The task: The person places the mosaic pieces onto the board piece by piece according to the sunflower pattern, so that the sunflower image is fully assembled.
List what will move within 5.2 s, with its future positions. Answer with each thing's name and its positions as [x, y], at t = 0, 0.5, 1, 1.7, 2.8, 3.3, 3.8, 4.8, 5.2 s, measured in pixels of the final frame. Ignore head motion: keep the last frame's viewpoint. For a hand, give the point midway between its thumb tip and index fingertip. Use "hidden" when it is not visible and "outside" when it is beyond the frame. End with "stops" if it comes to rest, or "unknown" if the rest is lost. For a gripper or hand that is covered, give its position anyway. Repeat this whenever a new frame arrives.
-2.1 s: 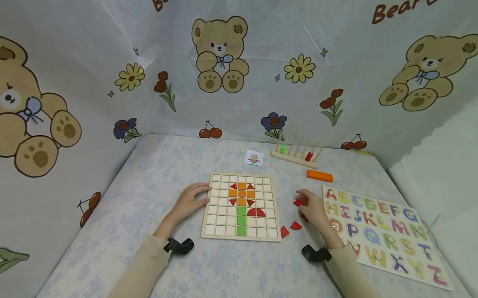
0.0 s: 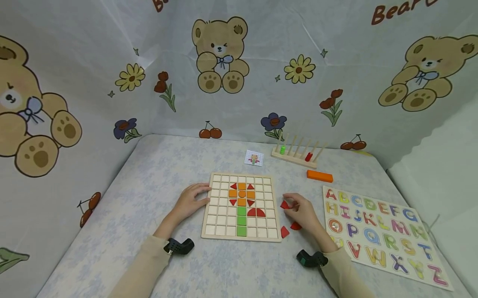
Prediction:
red quarter-circle mosaic piece: [285, 204] [283, 204] [252, 221] stops
red quarter-circle mosaic piece: hidden hidden [305, 217] [305, 217] [294, 214] [256, 208] [233, 210] stops
right hand: [287, 204] [284, 205] [254, 223] [267, 214] [293, 210] [256, 207] [230, 209] [296, 228] [299, 222]

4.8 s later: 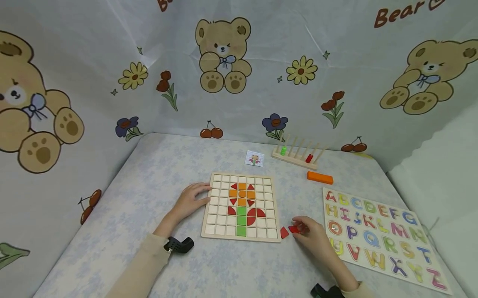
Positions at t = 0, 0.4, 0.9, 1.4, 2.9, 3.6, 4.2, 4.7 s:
red quarter-circle mosaic piece: [294, 229] [295, 228] [293, 230] [266, 209] [223, 211] stops
red quarter-circle mosaic piece: [284, 233] [284, 233] [284, 233] [284, 233] [284, 231] [286, 224] [232, 219] [232, 219]
right hand: [296, 229] [299, 223] [295, 227] [269, 206] [284, 230] [288, 223] [233, 220] [231, 220]

